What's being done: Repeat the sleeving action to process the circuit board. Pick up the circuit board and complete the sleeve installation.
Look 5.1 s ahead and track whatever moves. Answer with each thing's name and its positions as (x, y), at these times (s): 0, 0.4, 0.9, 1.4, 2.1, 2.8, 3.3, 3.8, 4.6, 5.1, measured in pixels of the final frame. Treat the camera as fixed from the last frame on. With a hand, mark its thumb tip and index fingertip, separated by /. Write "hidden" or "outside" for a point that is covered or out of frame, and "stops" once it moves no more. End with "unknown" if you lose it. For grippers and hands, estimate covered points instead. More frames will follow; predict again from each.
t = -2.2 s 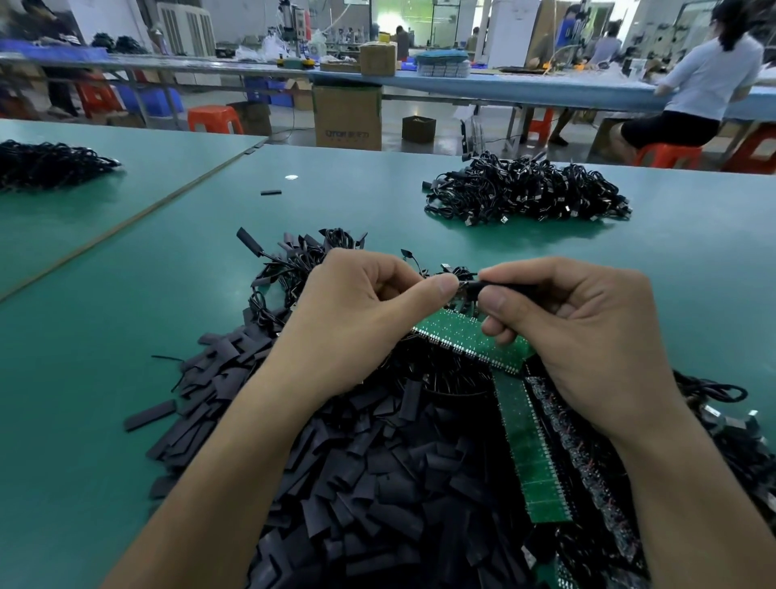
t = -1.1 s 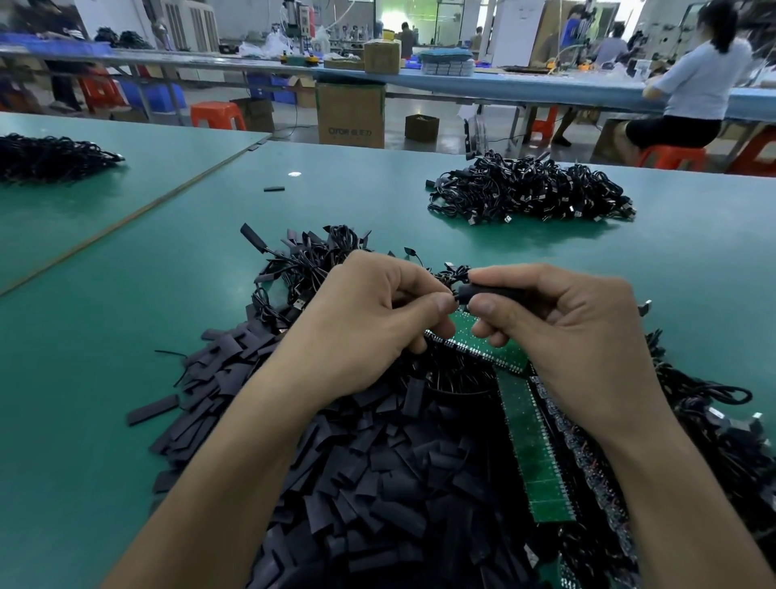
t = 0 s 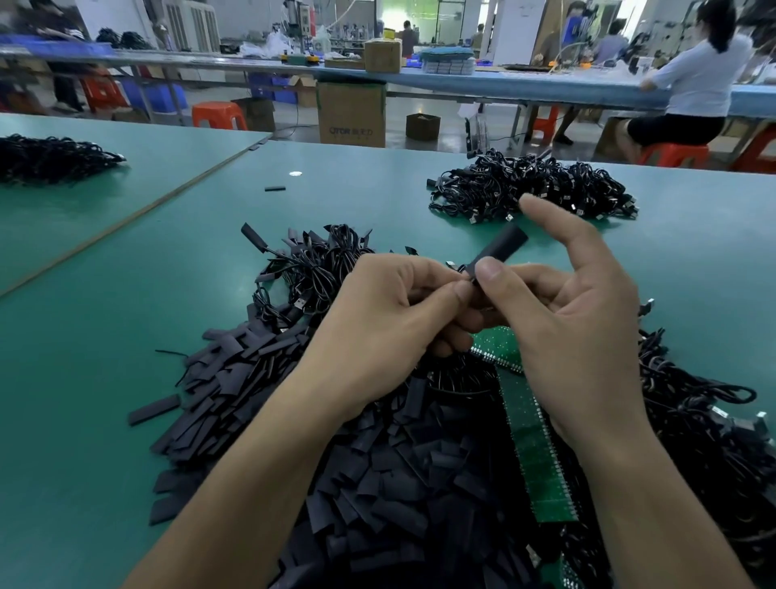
black cable with small circuit board: (470, 276) (492, 286) (380, 216) hidden hidden hidden hidden hidden hidden hidden
black heat-shrink sleeve: (497, 250) (554, 250) (378, 145) hidden hidden hidden hidden hidden hidden hidden
green circuit board strip: (493, 346) (493, 346) (493, 346) (445, 303) (465, 294) (470, 306) (500, 300) hidden hidden (493, 329)
black cable with small circuit board: hidden hidden hidden hidden hidden (411, 229) (347, 219) (446, 272) (452, 287) (307, 150)
black cable with small circuit board: hidden hidden hidden hidden hidden hidden hidden hidden (470, 285) (532, 263)
left hand: (462, 287)/(478, 307) (469, 340)/(464, 334) (400, 237)/(374, 224) (387, 241)/(387, 239) (442, 280)/(428, 291) (406, 204)/(394, 226) (326, 187)/(336, 205) (460, 269)/(438, 280) (459, 273)/(464, 285) (313, 140)/(326, 155)
right hand: (482, 257)/(513, 196) (532, 248)/(559, 234) (459, 307)/(478, 254) (465, 326)/(444, 295) (489, 296)/(477, 278) (474, 322)/(482, 270) (484, 298)/(496, 312) (451, 273)/(462, 249) (467, 281)/(449, 290) (521, 253)/(529, 234)

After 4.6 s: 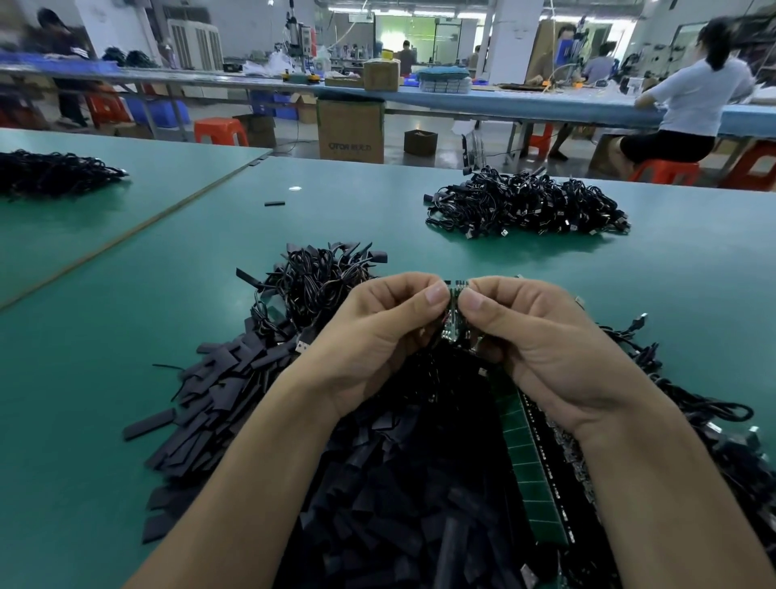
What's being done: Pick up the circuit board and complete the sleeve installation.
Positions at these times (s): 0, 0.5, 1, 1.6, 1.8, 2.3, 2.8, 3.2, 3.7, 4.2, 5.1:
black cable with small circuit board: (446, 304) (306, 174) (366, 230) (359, 216) (363, 217) (369, 206) (433, 251) (460, 269) (469, 275) (465, 293) (466, 291)
black heat-shrink sleeve: hidden hidden hidden hidden hidden (393, 303) (495, 286) (515, 281) (512, 281) (508, 301) (496, 294)
black cable with small circuit board: (462, 304) (523, 281) (441, 435) (512, 377) stops
left hand: (453, 290)/(458, 302) (312, 164)/(324, 178) (356, 235)/(360, 199) (352, 220)/(361, 208) (357, 221)/(364, 210) (359, 213)/(373, 196) (426, 262)/(426, 252) (450, 275)/(450, 266) (458, 283)/(460, 275) (453, 285)/(465, 280) (463, 269)/(456, 291)
right hand: (461, 299)/(444, 307) (514, 271)/(521, 252) (435, 376)/(416, 364) (378, 421)/(351, 391) (375, 408)/(354, 397) (399, 308)/(376, 277) (472, 286)/(483, 255) (493, 275)/(506, 250) (492, 281)/(504, 249) (489, 311)/(489, 269) (503, 298)/(485, 290)

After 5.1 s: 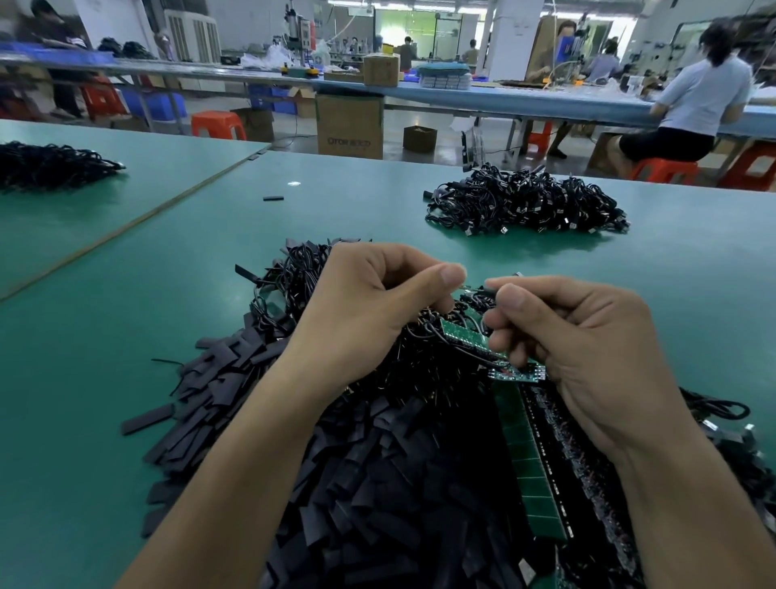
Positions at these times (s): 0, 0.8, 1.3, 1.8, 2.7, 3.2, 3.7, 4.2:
black cable with small circuit board: (468, 288) (469, 291) (467, 294) (467, 294) (471, 293) (477, 295) (326, 246) hidden
black heat-shrink sleeve: (497, 291) (507, 297) (503, 297) (499, 287) (495, 273) (529, 269) (327, 227) hidden
black cable with small circuit board: (517, 373) (517, 373) (517, 373) (517, 373) (517, 373) (517, 373) (517, 373) (483, 323)
left hand: (465, 266)/(457, 288) (462, 282)/(446, 293) (458, 288)/(448, 318) (457, 294)/(462, 315) (466, 298)/(469, 314) (461, 339)/(452, 308) (337, 233)/(322, 220) (416, 274)/(423, 266)
right hand: (505, 295)/(486, 287) (487, 297)/(485, 277) (486, 299)/(485, 276) (478, 293)/(510, 240) (489, 271)/(514, 229) (531, 266)/(551, 237) (471, 397)/(465, 354) (459, 345)/(466, 354)

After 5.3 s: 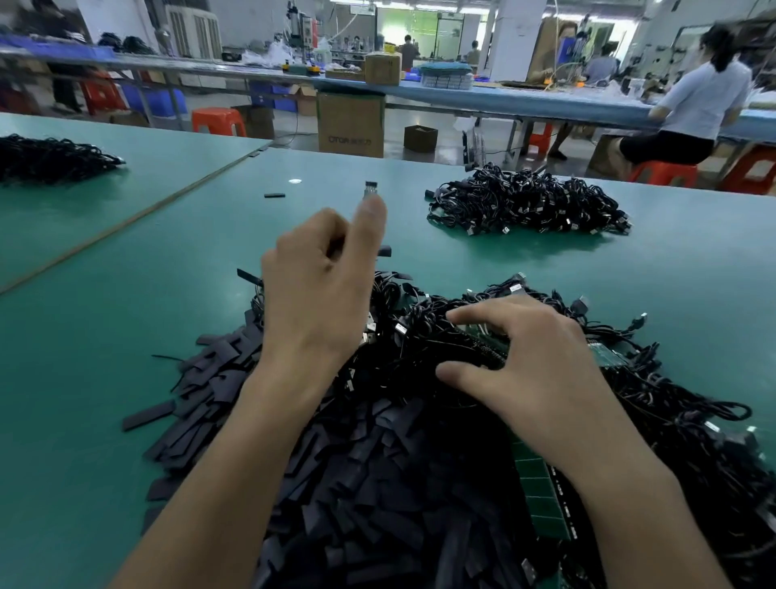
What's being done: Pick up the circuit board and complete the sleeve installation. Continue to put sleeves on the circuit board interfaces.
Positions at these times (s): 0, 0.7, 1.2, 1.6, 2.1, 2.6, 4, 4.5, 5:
black cable with small circuit board: (370, 198) (369, 218) (394, 228) (419, 234) (463, 250) (473, 259) (485, 266) (480, 262) (486, 266)
black heat-shrink sleeve: hidden hidden (404, 388) (485, 305) (527, 279) (537, 278) (530, 273) (543, 279) (539, 279)
left hand: (366, 192)/(357, 269) (385, 214)/(364, 242) (398, 230)/(396, 226) (411, 235)/(412, 210) (451, 253)/(455, 242) (463, 263)/(463, 251) (469, 269)/(472, 265) stops
right hand: (434, 366)/(442, 315) (405, 432)/(385, 396) (398, 386)/(376, 371) (466, 286)/(479, 296) (498, 281)/(507, 233) (518, 272)/(517, 243) (543, 263)/(530, 258) (505, 280)/(525, 242) (496, 282)/(519, 239)

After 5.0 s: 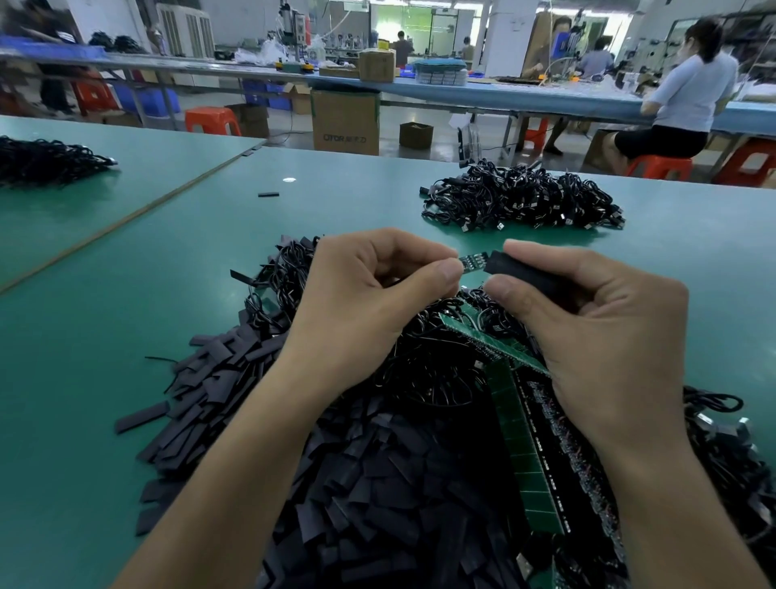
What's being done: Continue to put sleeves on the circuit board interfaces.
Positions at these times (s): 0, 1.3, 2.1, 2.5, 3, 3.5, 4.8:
green circuit board strip: (495, 344) (495, 344) (495, 344) (495, 344) (495, 344) (495, 344) (480, 316)
black cable with small circuit board: (473, 262) (466, 309) (468, 283) (468, 290) (471, 293) (480, 287) hidden
black heat-shrink sleeve: (527, 274) (513, 315) (515, 289) (509, 292) (508, 279) (503, 258) hidden
left hand: (459, 269)/(458, 260) (477, 321)/(444, 305) (455, 283)/(448, 304) (458, 294)/(457, 312) (465, 301)/(467, 320) (471, 293)/(481, 311) (384, 221)/(380, 226)
right hand: (485, 278)/(507, 234) (474, 324)/(471, 288) (490, 296)/(491, 264) (488, 296)/(490, 274) (490, 274)/(536, 222) (509, 246)/(525, 211) (473, 315)/(468, 315)

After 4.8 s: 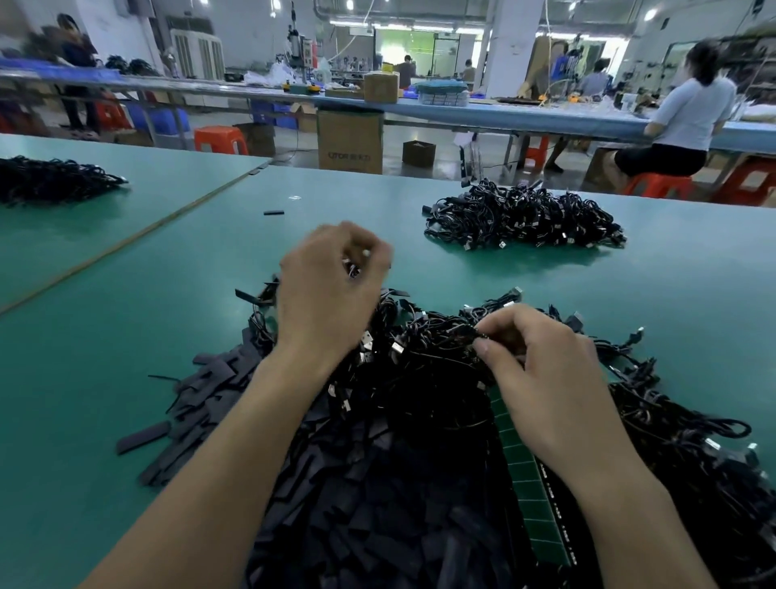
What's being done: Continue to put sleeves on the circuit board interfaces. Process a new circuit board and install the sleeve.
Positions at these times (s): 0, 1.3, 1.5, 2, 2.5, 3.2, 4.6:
green circuit board strip: (481, 340) (494, 327) (488, 332) (499, 375) stops
black cable with small circuit board: hidden (390, 257) (318, 176) (355, 234) (398, 235) (445, 274) (474, 296)
black heat-shrink sleeve: hidden hidden hidden hidden hidden (538, 291) (525, 307)
left hand: (387, 244)/(383, 249) (375, 213)/(390, 232) (326, 156)/(331, 167) (349, 248)/(354, 198) (390, 244)/(407, 231) (434, 274)/(442, 269) (458, 295)/(466, 291)
right hand: (475, 338)/(470, 337) (501, 324)/(502, 331) (491, 330)/(496, 333) (400, 408)/(393, 399) (410, 424)/(399, 414) (521, 282)/(521, 276) (496, 311)/(508, 268)

